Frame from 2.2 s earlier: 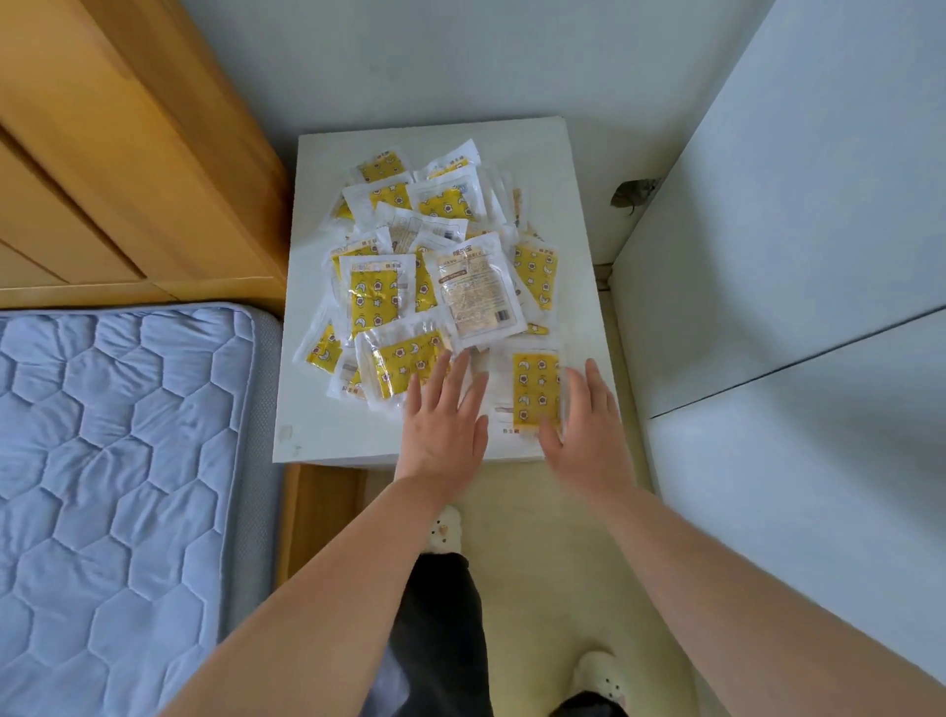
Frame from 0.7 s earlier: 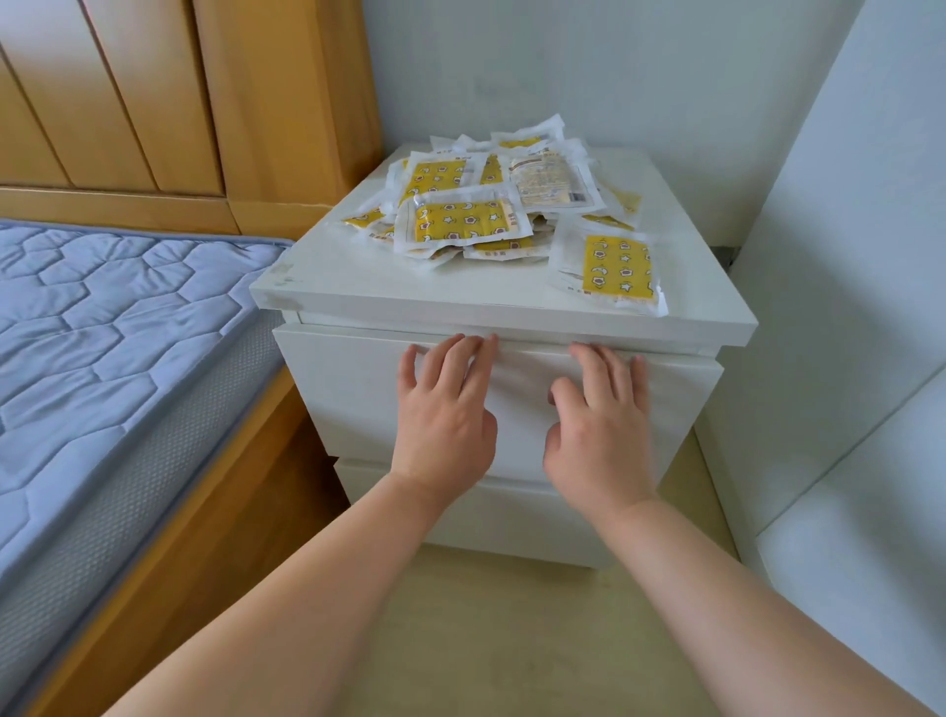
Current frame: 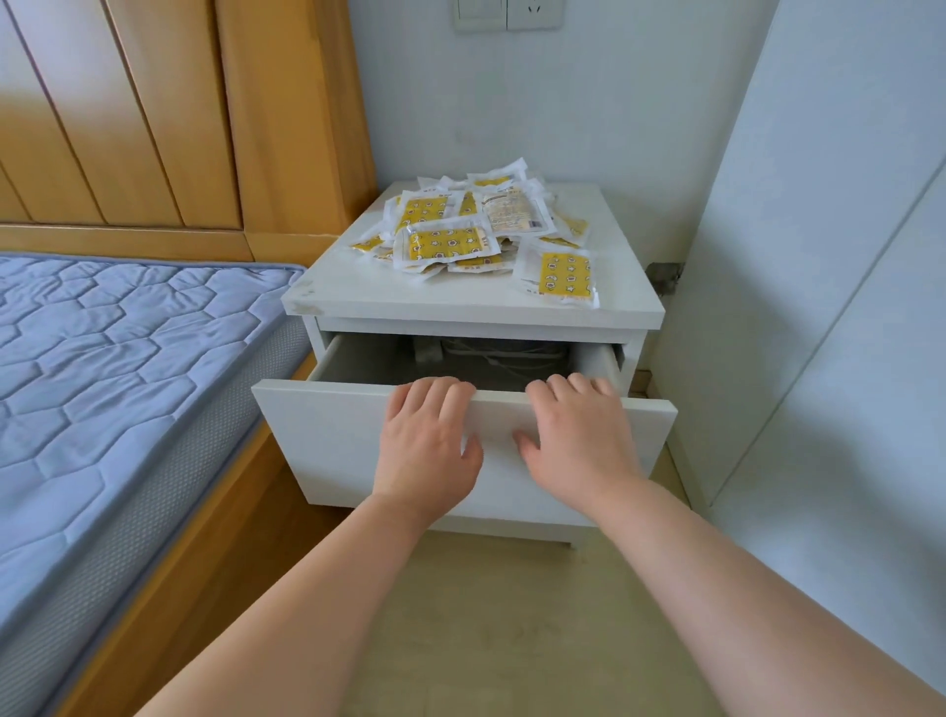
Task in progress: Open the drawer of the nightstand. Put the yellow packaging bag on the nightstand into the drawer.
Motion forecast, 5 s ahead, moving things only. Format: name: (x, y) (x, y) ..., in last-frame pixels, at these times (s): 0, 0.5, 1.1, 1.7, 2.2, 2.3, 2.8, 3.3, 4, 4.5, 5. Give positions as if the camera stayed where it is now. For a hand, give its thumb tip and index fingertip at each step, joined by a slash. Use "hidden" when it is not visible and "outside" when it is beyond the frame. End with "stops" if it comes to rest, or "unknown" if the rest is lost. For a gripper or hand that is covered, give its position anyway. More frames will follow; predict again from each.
white top drawer: (480, 429) (475, 439) (477, 457) (468, 475) (456, 490) (456, 488) (472, 494) stops
yellow packets, first bunch: (562, 275) (562, 275) (562, 275) (562, 275) (562, 275) (562, 275) (562, 275) (562, 275) (553, 297) (587, 261) (586, 221)
left hand: (469, 435)/(464, 397) (469, 434)/(467, 399) (464, 493)/(458, 457) (461, 566)/(453, 520) (446, 658)/(434, 627) (449, 656)/(436, 632) (469, 536)/(472, 528) (467, 241)/(461, 208) (470, 246)/(460, 215) stops
right hand: (517, 430)/(536, 412) (534, 450)/(527, 415) (532, 504)/(528, 466) (562, 579)/(547, 569) (569, 663)/(571, 642) (581, 663)/(578, 648) (592, 555)/(573, 523) (550, 258)/(555, 243) (551, 265)/(563, 227) (586, 232)/(586, 222) (591, 207)/(600, 203)

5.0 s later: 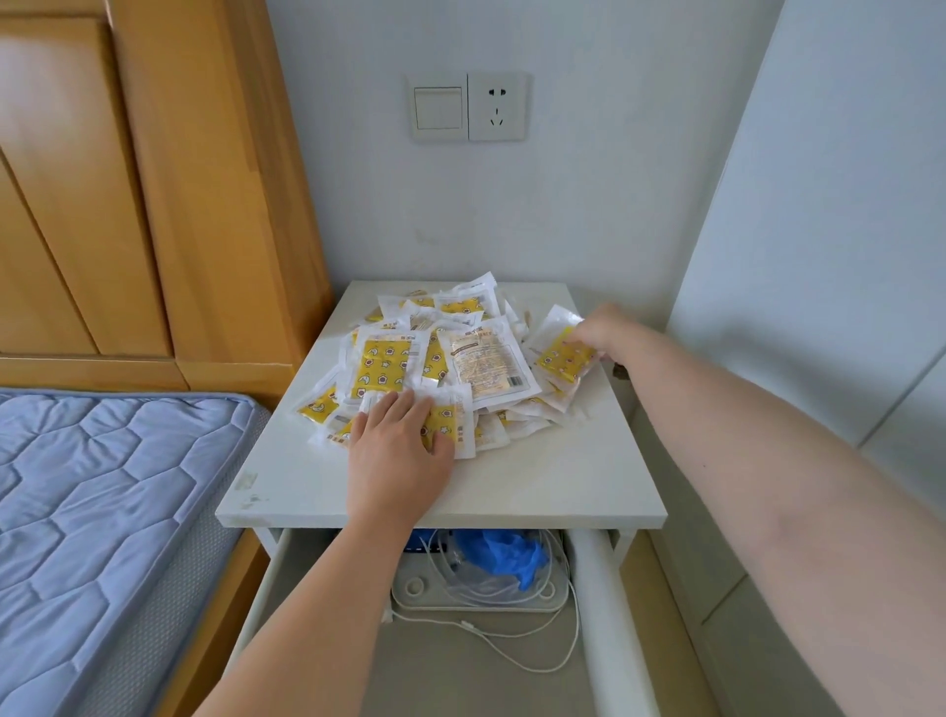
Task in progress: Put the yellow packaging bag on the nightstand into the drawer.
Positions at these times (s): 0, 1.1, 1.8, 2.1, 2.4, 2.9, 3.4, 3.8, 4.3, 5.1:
yellow packets, first bunch: (563, 355) (575, 388) (562, 382) (562, 384) (582, 407) (462, 699) outside outside outside outside
yellow packets, second bunch: (439, 421) (439, 421) (401, 386) (407, 386) (397, 449) (355, 702) outside outside outside outside
left hand: (439, 419)/(427, 383) (449, 425)/(424, 375) (424, 394)/(372, 359) (417, 380)/(385, 367) (414, 405)/(392, 406) (362, 638)/(349, 661) outside outside outside outside
right hand: (569, 345)/(579, 343) (570, 386)/(589, 384) (560, 380)/(587, 374) (558, 380)/(586, 374) (576, 397)/(597, 388) (463, 665)/(477, 648) outside outside outside outside

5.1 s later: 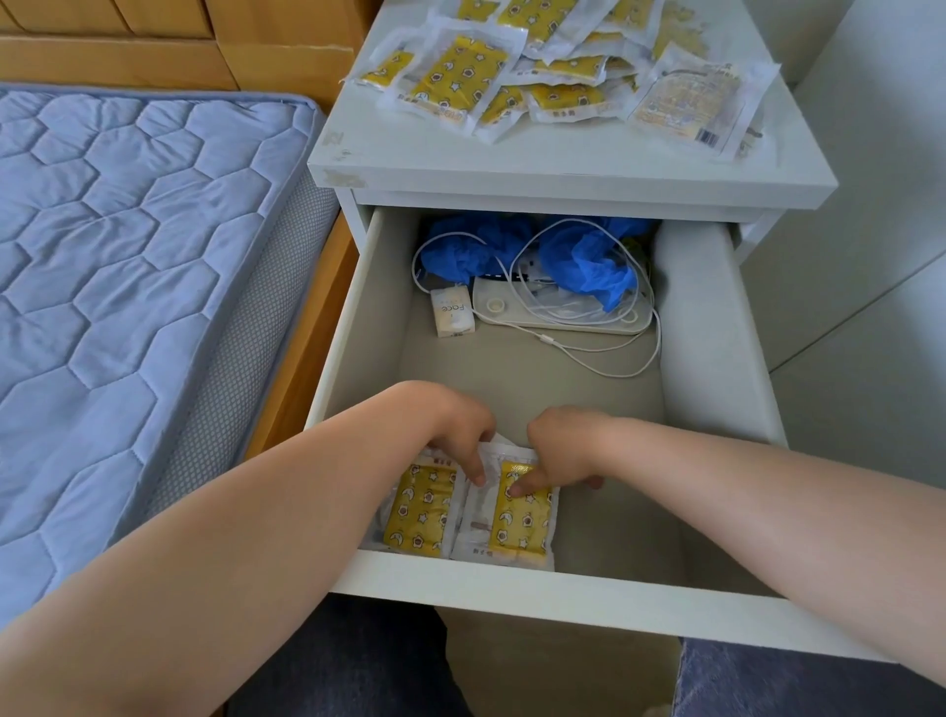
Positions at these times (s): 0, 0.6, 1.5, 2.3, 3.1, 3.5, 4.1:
yellow packets, first bunch: (513, 507) (527, 487) stops
yellow packets, second bunch: (421, 507) (427, 461) stops
yellow packets with printed back label: (696, 102) (696, 102) (696, 102) (712, 123) (723, 14) (597, 155) (588, 384)
left hand: (486, 482)/(479, 454) (481, 427)/(477, 411) (535, 87)/(526, 8) (547, 112)/(535, 54) (531, 39)/(550, 102) (542, 150)/(533, 138) (562, 353)/(557, 334)
right hand: (508, 489)/(564, 471) (518, 423)/(543, 411) (639, 158)/(683, 86) (698, 132)/(755, 107) (710, 91)/(712, 38) (700, 202)/(637, 127) (600, 299)/(593, 292)

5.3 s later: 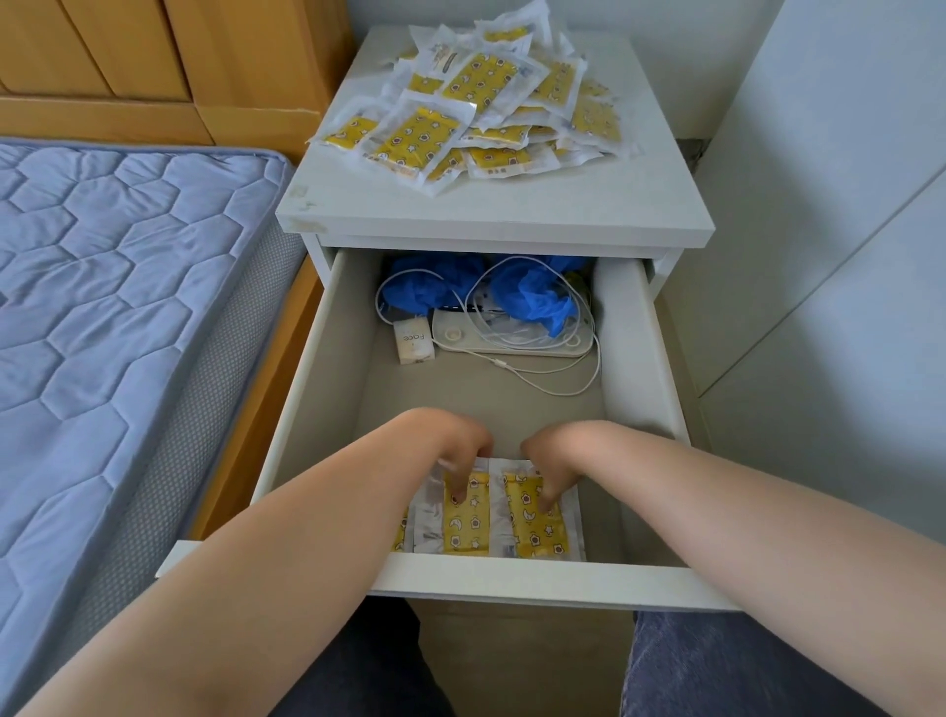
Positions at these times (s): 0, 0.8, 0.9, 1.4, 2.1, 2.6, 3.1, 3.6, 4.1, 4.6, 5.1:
yellow packets with printed back label: (537, 513) (535, 491) stops
yellow packets, third bunch: (480, 81) (480, 81) (480, 81) (480, 81) (477, 85) (464, 89) (453, 119) (433, 132) (551, 48) (608, 123) (608, 148)
yellow packets, fourth bunch: (352, 132) (352, 132) (352, 132) (352, 132) (352, 132) (352, 132) (352, 132) (352, 132) (352, 132) (379, 119) (387, 71)
left hand: (462, 498)/(480, 461) (433, 186)/(461, 171) (422, 174)/(429, 117) (421, 149)/(396, 114) (423, 150)/(400, 115) (425, 150)/(388, 110) (417, 118)/(382, 73) (428, 149)/(387, 93) (410, 150)/(395, 116) (408, 144)/(340, 99) (396, 109)/(305, 47)
right hand: (535, 509)/(540, 471) (562, 195)/(546, 197) (582, 174)/(568, 161) (565, 123)/(576, 111) (486, 89)/(530, 54) (517, 67)/(511, 43) (510, 124)/(507, 104) (450, 130)/(473, 117) (575, 64)/(577, 53) (650, 139)/(654, 121) (649, 143)/(629, 125)

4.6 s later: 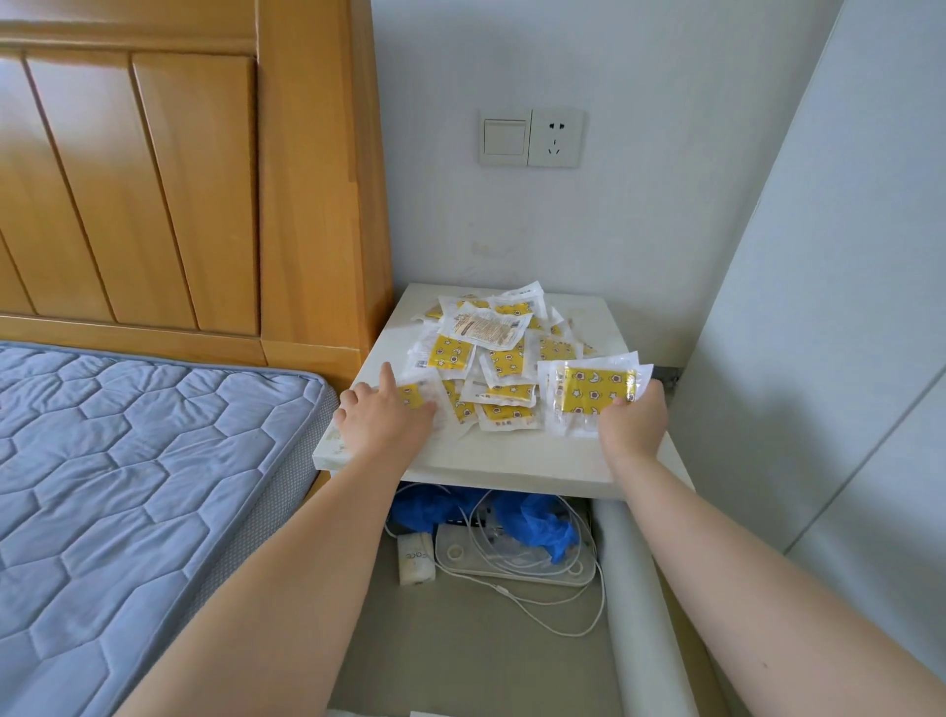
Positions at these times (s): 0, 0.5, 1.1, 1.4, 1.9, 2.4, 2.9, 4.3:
yellow packets, third bunch: (594, 392) (597, 413) (644, 400) (645, 398) (646, 401) (645, 398) (625, 408) outside
yellow packets, fourth bunch: (412, 396) (430, 368) (595, 368) (607, 370) (615, 377) (613, 350) (587, 390) (463, 625)
left hand: (431, 396)/(380, 359) (425, 374)/(361, 331) (569, 368)/(541, 350) (552, 365)/(541, 353) (573, 376)/(571, 369) (580, 352)/(565, 330) (555, 390)/(541, 363) (465, 610)/(474, 586)
right hand: (629, 405)/(631, 390) (629, 409)/(611, 396) (636, 412)/(636, 393) (638, 412)/(638, 393) (638, 411)/(636, 390) (637, 414)/(638, 396) (646, 411)/(625, 395) outside

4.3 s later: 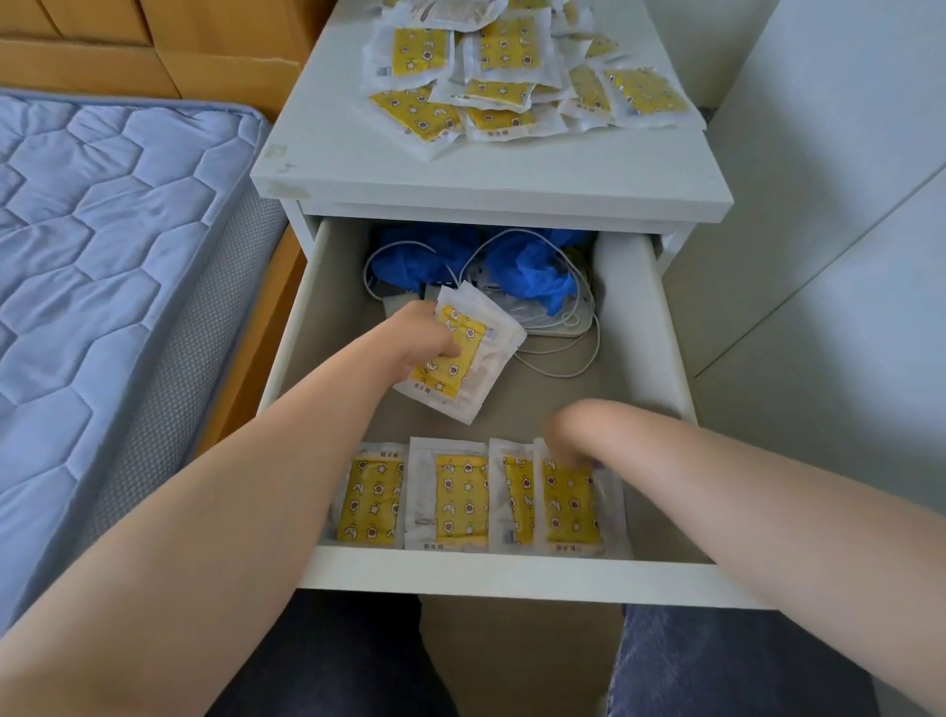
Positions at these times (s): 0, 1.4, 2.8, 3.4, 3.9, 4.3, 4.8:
yellow packets, fourth bunch: (457, 352) (363, 477) (363, 477) (363, 477) (363, 477) hidden hidden
yellow packets, fifth bunch: (646, 92) (646, 92) (646, 92) (646, 92) (646, 92) (617, 91) (616, 105)
left hand: (458, 351)/(467, 332) (359, 394)/(375, 390) (419, 431)/(434, 404) (478, 184)/(505, 185) (488, 133)/(487, 63) (508, 133)/(496, 71) (509, 131)/(499, 69)
right hand: (583, 453)/(592, 458) (397, 459)/(391, 423) (473, 408)/(464, 383) (606, 182)/(579, 182) (632, 132)/(667, 82) (644, 72)/(633, 104) (599, 106)/(602, 53)

